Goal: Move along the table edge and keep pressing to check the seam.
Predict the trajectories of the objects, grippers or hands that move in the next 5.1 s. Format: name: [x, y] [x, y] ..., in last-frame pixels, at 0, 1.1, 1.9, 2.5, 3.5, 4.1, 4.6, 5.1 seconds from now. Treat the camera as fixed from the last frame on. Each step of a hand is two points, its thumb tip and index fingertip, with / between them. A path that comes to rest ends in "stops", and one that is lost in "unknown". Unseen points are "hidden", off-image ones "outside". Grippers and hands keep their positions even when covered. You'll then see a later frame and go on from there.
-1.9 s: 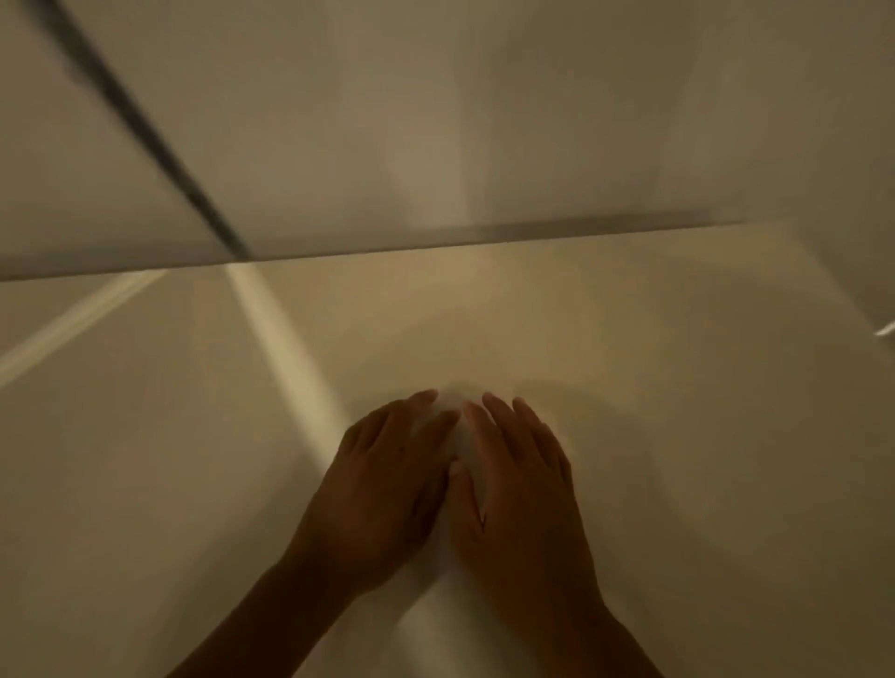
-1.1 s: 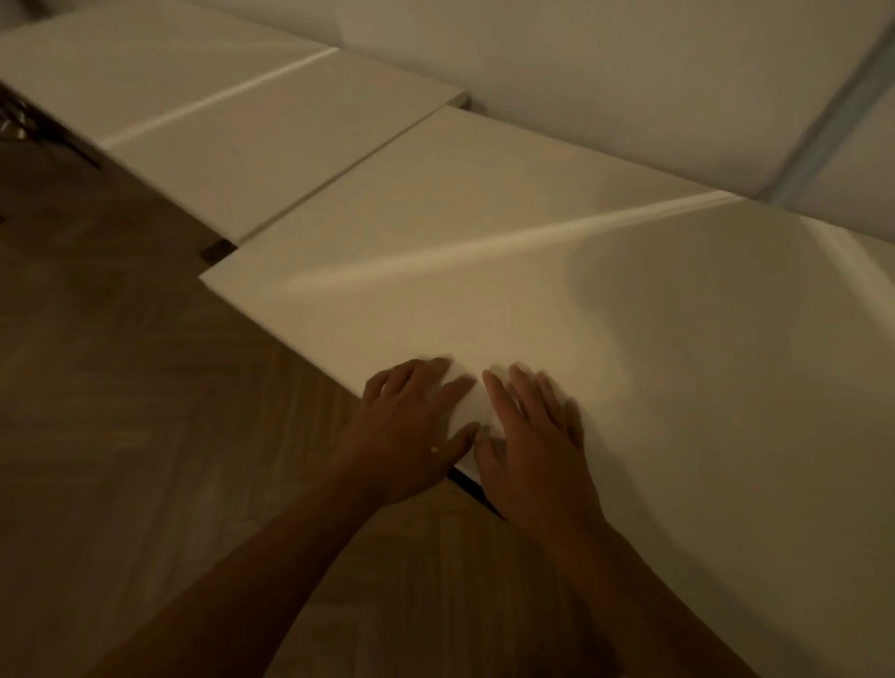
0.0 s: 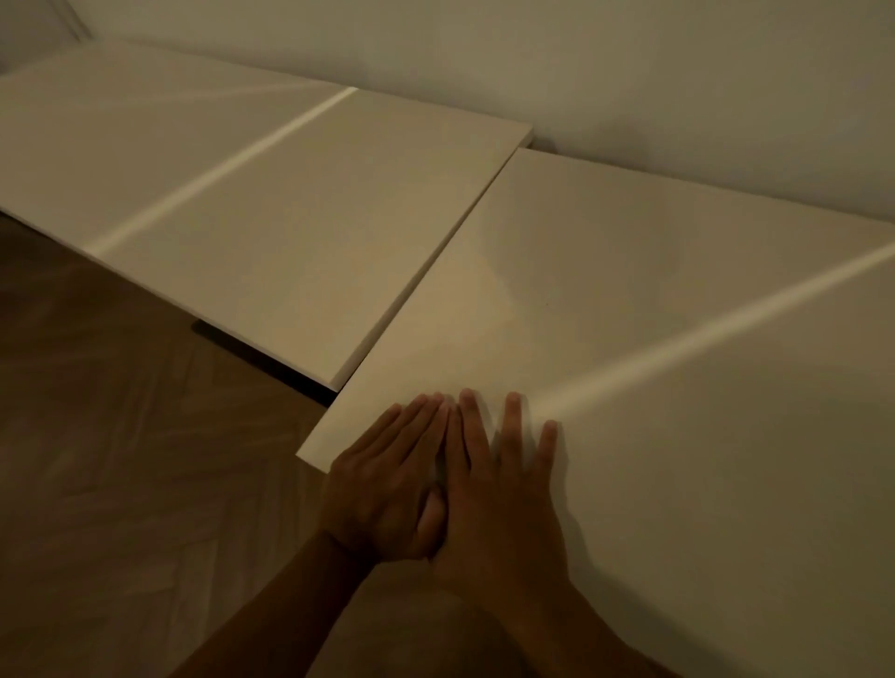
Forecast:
white rectangular table: [741, 461] [792, 470] [833, 415] [849, 411] [839, 399] [844, 391] [837, 393] [795, 397]
left hand: [443, 475]/[443, 409] [435, 451]/[436, 389] [680, 669]/[683, 512] [703, 671]/[733, 545] outside/[735, 531] [715, 635]/[735, 508] [712, 633]/[738, 514] [625, 522]/[633, 472]
right hand: [423, 497]/[450, 406] [404, 484]/[444, 381] outside/[784, 567] outside/[759, 575] outside/[761, 568] [744, 654]/[760, 551] [745, 655]/[765, 550] [777, 644]/[778, 561]

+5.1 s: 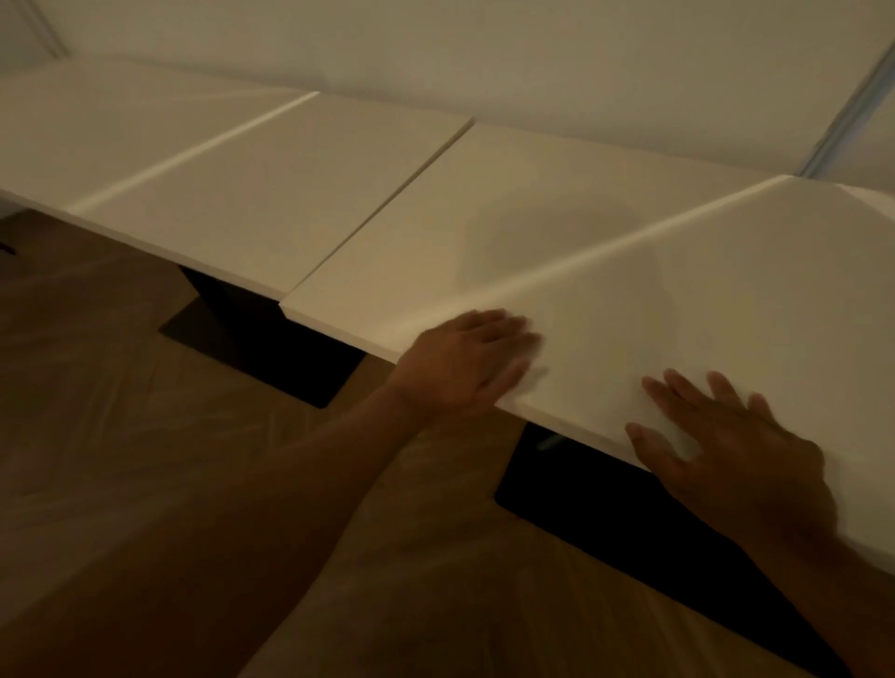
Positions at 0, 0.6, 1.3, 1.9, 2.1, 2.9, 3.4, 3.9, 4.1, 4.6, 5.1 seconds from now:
white rectangular table: [727, 322] [727, 322] [616, 306] [620, 305] [631, 310] [622, 307] [631, 305] [653, 317] [663, 324] [757, 310] [757, 310]
left hand: [529, 360]/[539, 333] [373, 301]/[383, 287] [367, 298]/[384, 284] [369, 295]/[386, 279] [369, 289]/[384, 263] [295, 306]/[299, 251] [295, 298]/[301, 251] [297, 306]/[320, 249] [295, 305]/[320, 249] [407, 357]/[434, 287] [784, 548]/[804, 454]
right hand: [637, 422]/[647, 383] [400, 383]/[405, 312] [363, 339]/[378, 276] [356, 333]/[386, 277] [351, 341]/[392, 273] [289, 300]/[332, 260] [291, 296]/[328, 257] [297, 310]/[323, 259] [298, 308]/[324, 260] [396, 339]/[437, 303] [788, 529]/[827, 461]

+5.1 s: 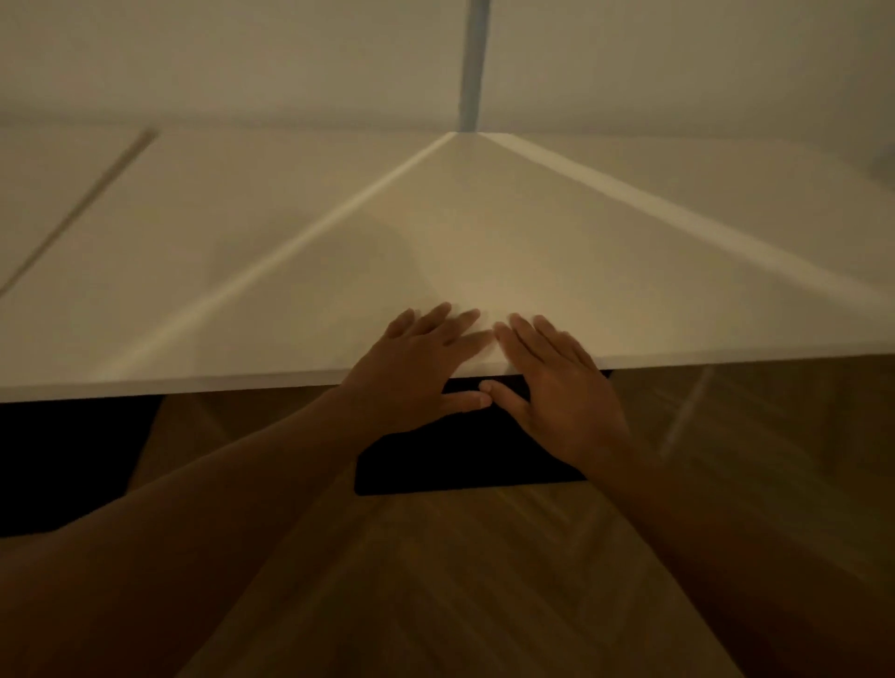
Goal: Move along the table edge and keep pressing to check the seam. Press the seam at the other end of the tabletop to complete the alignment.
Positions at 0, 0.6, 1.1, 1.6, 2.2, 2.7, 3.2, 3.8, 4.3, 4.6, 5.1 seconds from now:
white rectangular table: [475, 238] [475, 238] [533, 253] [585, 241] [660, 235] [734, 224] [807, 214] [713, 231] [690, 223] [683, 220] [694, 201]
left hand: [491, 393]/[489, 325] [795, 365]/[782, 308] outside/[893, 284] outside/[879, 286] outside/[863, 277] outside/[867, 278] outside/[856, 283] [706, 306]/[677, 283] [702, 298]/[677, 272] [696, 298]/[678, 270] [737, 283]/[678, 272]
right hand: [489, 379]/[502, 323] [795, 348]/[785, 298] outside outside outside outside outside/[885, 292] [809, 339]/[790, 285] [800, 321]/[785, 272] [796, 321]/[785, 273] [857, 275]/[847, 257]

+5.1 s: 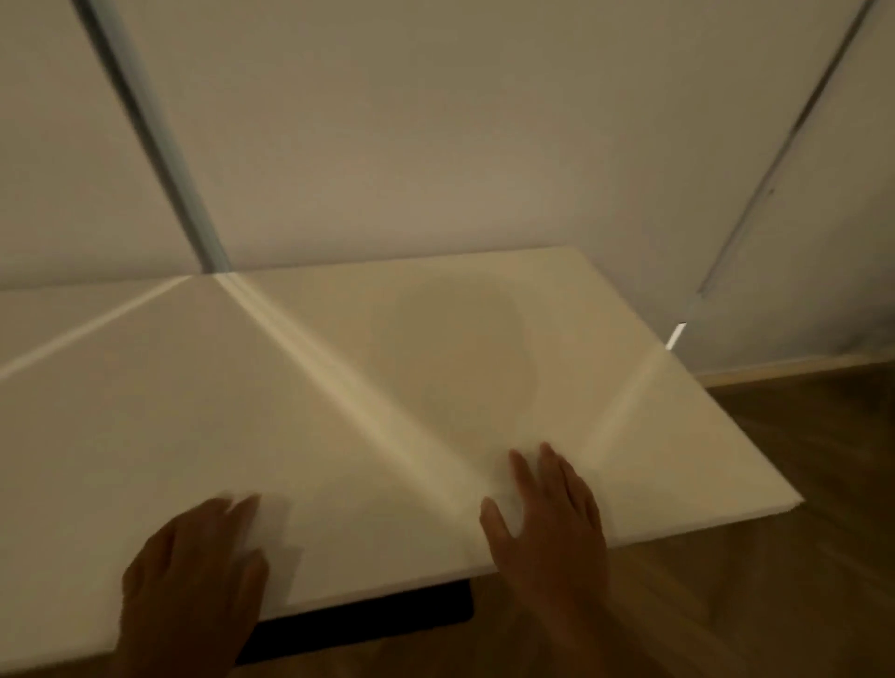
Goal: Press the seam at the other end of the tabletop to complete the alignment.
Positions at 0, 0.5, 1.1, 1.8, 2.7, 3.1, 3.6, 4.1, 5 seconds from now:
white rectangular table: [266, 419] [266, 419] [516, 321] [544, 368] [544, 367] [304, 431] stops
left hand: [264, 552]/[252, 510] [586, 394]/[591, 376] [658, 347]/[659, 349] [679, 355]/[656, 366] [661, 347]/[646, 357] [615, 336]/[636, 327] [464, 376]/[480, 354] [95, 423]/[121, 394] outside
right hand: [489, 499]/[514, 457] [597, 391]/[634, 375] [663, 358]/[678, 380] [668, 363]/[688, 390] [659, 359]/[674, 376] [607, 341]/[641, 333] [480, 379]/[513, 353] [114, 432]/[141, 381] outside

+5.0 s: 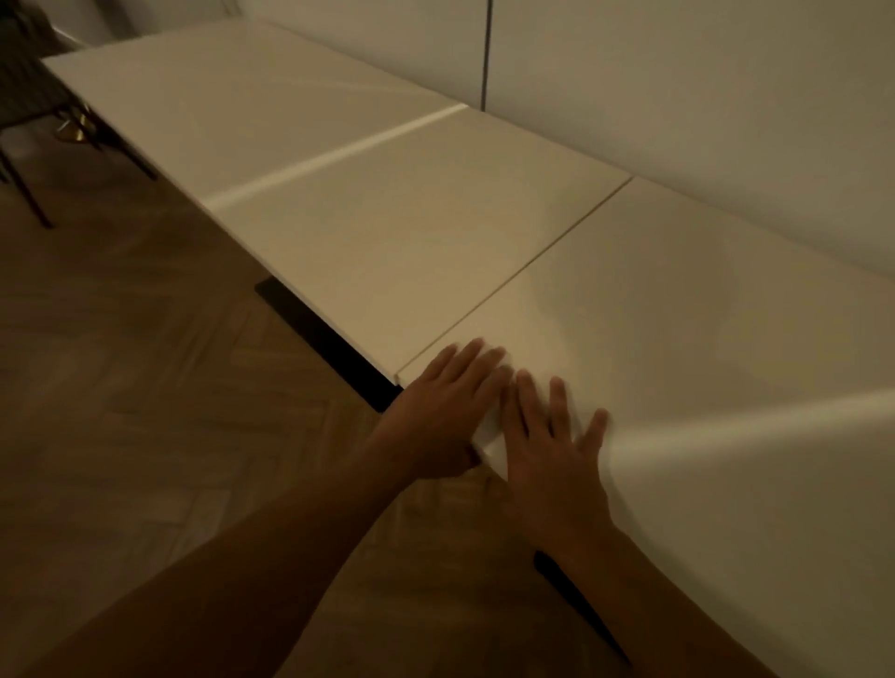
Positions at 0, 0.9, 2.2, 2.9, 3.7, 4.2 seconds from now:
white rectangular table: [755, 461] [755, 461] [686, 305] [693, 308] [728, 332] [728, 332]
left hand: [491, 453]/[505, 365] [598, 331]/[581, 285] [697, 188]/[687, 205] [674, 196]/[679, 192] [633, 268]/[608, 244] [588, 311]/[577, 291]
right hand: [473, 468]/[511, 381] [629, 307]/[645, 280] [678, 219]/[689, 212] [678, 212]/[684, 212] [635, 224]/[653, 199] [635, 225]/[652, 204]

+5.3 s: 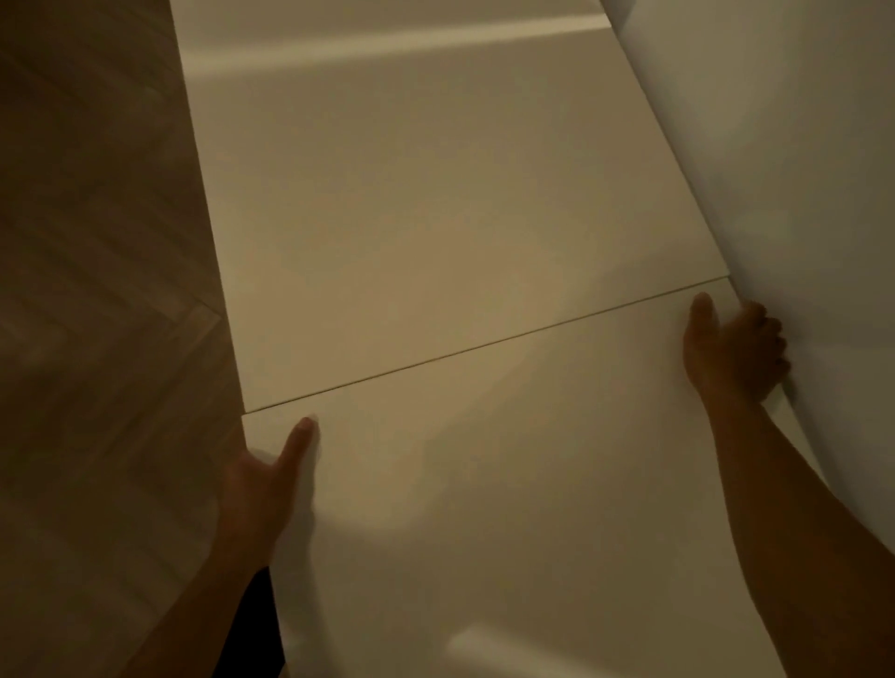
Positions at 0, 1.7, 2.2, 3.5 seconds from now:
white rectangular table: [531, 573] [527, 511] [513, 512] outside
left hand: [303, 415]/[264, 440] [281, 397]/[262, 406] [272, 415]/[275, 437] [331, 473]/[356, 417]
right hand: [704, 300]/[755, 317] [712, 266]/[737, 283] [712, 278]/[740, 290] [356, 475]/[404, 425]

